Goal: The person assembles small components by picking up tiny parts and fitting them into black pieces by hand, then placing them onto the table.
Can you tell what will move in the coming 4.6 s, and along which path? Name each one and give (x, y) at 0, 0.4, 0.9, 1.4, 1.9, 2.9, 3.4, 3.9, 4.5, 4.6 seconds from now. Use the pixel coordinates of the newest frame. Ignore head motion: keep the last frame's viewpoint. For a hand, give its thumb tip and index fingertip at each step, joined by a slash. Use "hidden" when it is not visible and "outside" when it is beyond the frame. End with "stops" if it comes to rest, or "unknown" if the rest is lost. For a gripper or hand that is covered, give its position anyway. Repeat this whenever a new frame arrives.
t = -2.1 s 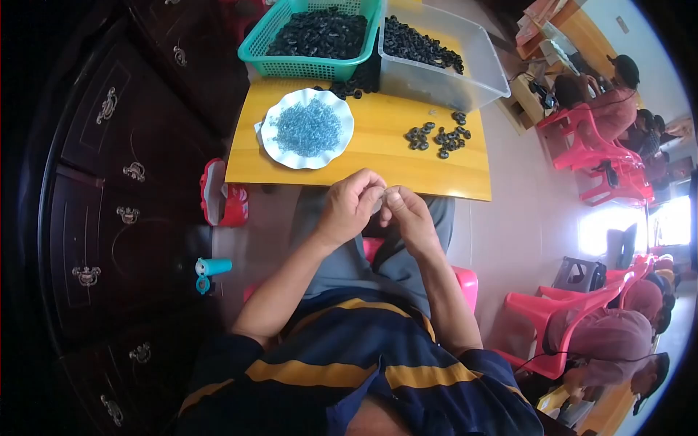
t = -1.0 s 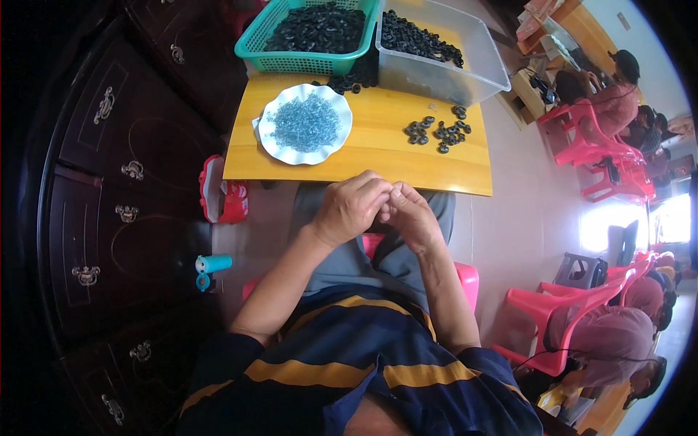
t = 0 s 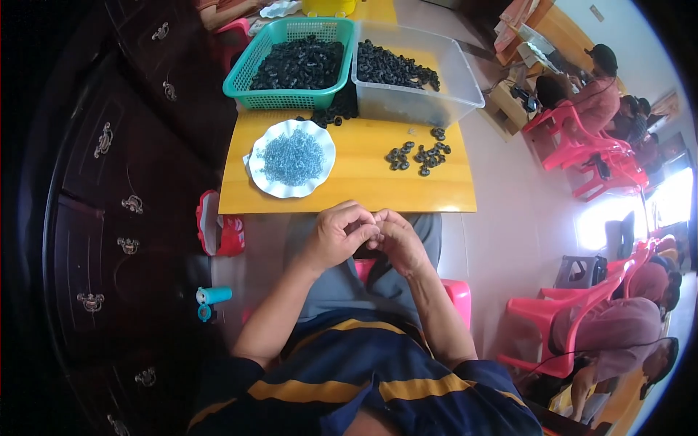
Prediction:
tiny translucent plastic part: hidden hidden (373, 215) (373, 215) (372, 216) (371, 216) (372, 216) (370, 212) (376, 172) (376, 170)
left hand: (376, 229)/(369, 226) (378, 226)/(372, 223) (365, 209)/(365, 216) (368, 215)/(368, 214) (366, 217)/(372, 209) (365, 213)/(364, 217) (368, 218)/(366, 219) (360, 207)/(360, 222) (362, 214)/(362, 218) (362, 214)/(362, 218)
right hand: (378, 222)/(374, 222) (384, 219)/(381, 222) (381, 211)/(384, 206) (378, 215)/(368, 222) (379, 215)/(373, 223) (375, 216)/(369, 223) (379, 220)/(377, 220) (379, 215)/(381, 215) (393, 123)/(397, 121) (392, 122)/(397, 120)

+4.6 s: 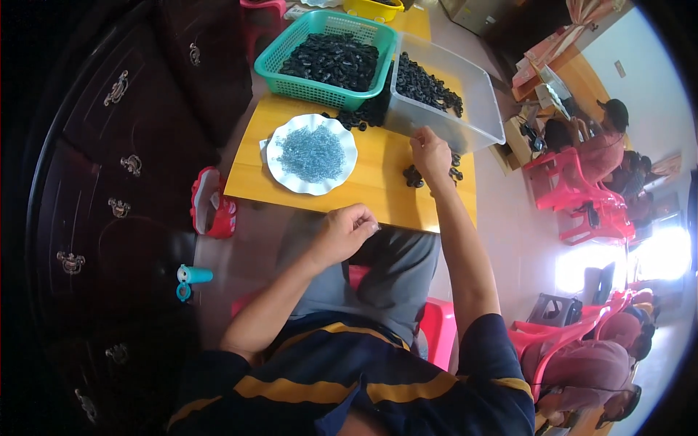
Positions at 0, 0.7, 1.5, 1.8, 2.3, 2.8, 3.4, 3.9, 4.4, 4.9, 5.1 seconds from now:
tiny translucent plastic part: (395, 182) (406, 145) stops
small black oval piece: hidden hidden (434, 195) (430, 200) (382, 228) (388, 222) (383, 228) (382, 223) (376, 217) (378, 218) (382, 219)
small black oval piece: hidden hidden hidden hidden hidden hidden hidden hidden (436, 187) (415, 207) (404, 218)
left hand: (372, 223)/(370, 227) (373, 224)/(372, 228) (370, 227)/(368, 228) (371, 224)/(371, 223) (377, 224)/(378, 220) (377, 223)/(377, 218) (377, 228)/(380, 221) (379, 227)/(383, 216) stops
right hand: (412, 139)/(416, 137) (450, 170)/(451, 165) (436, 198)/(439, 195) (434, 201)/(433, 204) (389, 231)/(383, 215) (396, 224)/(389, 218) (389, 228)/(385, 222) (390, 225)/(386, 217) (440, 192)/(439, 187) (431, 198)/(428, 199) (411, 216)/(406, 215)

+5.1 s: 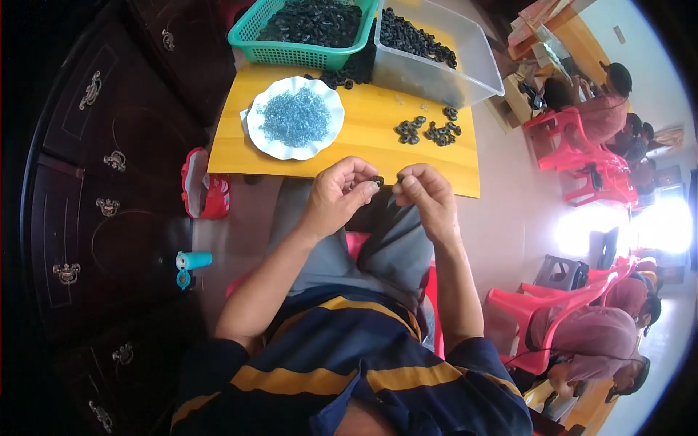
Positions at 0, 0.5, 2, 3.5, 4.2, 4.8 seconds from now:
small black oval piece: (400, 178) (389, 189) (378, 189) (376, 188) hidden hidden
left hand: (371, 184)/(374, 173) (376, 191)/(377, 183) (379, 198)/(380, 178) (376, 198)/(374, 179) (375, 190)/(364, 192) (373, 196)/(365, 196)
right hand: (408, 175)/(402, 174) (395, 186)/(391, 188) (386, 191)/(378, 194) (386, 184)/(377, 187) (371, 41)/(362, 40) (430, 126)/(430, 122)

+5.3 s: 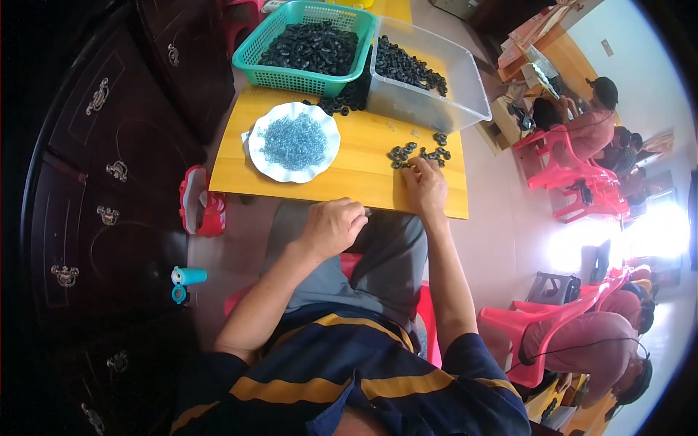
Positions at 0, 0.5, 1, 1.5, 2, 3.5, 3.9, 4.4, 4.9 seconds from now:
tiny translucent plastic part: (392, 126) (392, 126) (392, 134) (392, 142) (392, 151) (370, 199) hidden hidden hidden
small black oval piece: (408, 166) (373, 193) (351, 191) (351, 192) (347, 187) (366, 200) (363, 199) (367, 208) (365, 205)
left hand: (365, 218)/(358, 219) (368, 210)/(362, 193) (351, 197)/(353, 183) (349, 196)/(355, 185) (348, 190)/(347, 183) (360, 201)/(360, 196) (357, 202)/(357, 197) (365, 213)/(366, 205) (362, 210)/(363, 203)
right hand: (408, 170)/(412, 164) (380, 189)/(373, 195) (391, 137)/(394, 133) (401, 124)/(400, 125) (400, 149)/(402, 150) (375, 196)/(375, 195) (372, 197)/(372, 197) (409, 180)/(408, 179) (441, 171)/(440, 167)

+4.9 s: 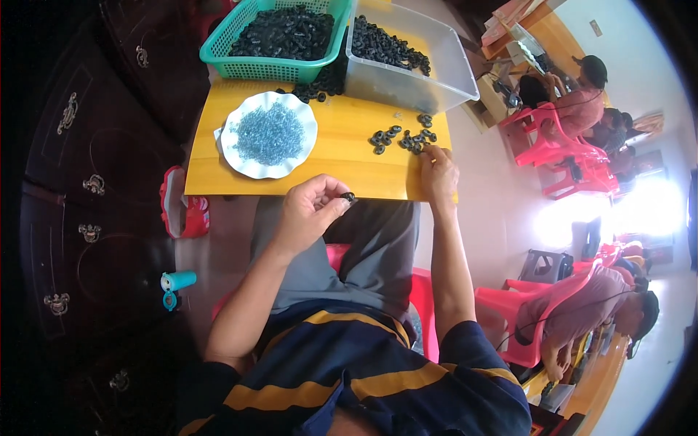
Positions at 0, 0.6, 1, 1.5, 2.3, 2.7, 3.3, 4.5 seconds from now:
small black oval piece: (348, 197) (348, 193) (350, 194) (354, 201) (361, 213) (360, 209) (347, 198) hidden
small black oval piece: (425, 150) (399, 171) (373, 191) (361, 201) (363, 213) (361, 208) (348, 197) hidden
left hand: (345, 203)/(346, 196) (345, 198)/(347, 192) (349, 201)/(349, 193) (350, 205)/(349, 199) (352, 214)/(354, 208) (352, 208)/(353, 201) (344, 201)/(344, 194) (337, 192)/(337, 188)
right hand: (427, 154)/(426, 150) (409, 176)/(408, 167) (377, 190)/(374, 185) (366, 197)/(366, 195) (369, 210)/(365, 208) (373, 209)/(347, 203) (358, 189)/(344, 207) (348, 107)/(345, 100)

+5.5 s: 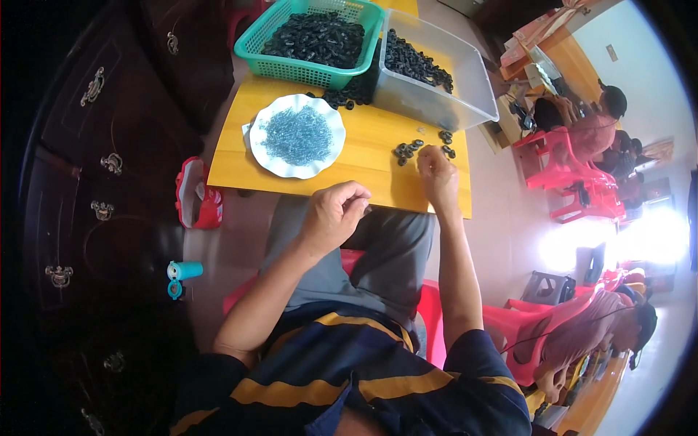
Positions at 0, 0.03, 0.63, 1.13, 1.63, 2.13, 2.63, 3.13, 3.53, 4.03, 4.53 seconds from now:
small black oval piece: hidden hidden hidden hidden (367, 194) (360, 195) (362, 194) (359, 195) (366, 202) (371, 208) (372, 208)
right hand: (425, 156)/(424, 152) (423, 158)/(421, 153) (401, 164)/(405, 160) (397, 169)/(404, 165) (373, 191)/(374, 191) (380, 195)/(369, 193) (384, 198)/(379, 198) (372, 203)/(368, 201) (379, 204)/(376, 201) (380, 209)/(379, 206) (382, 210)/(381, 206)

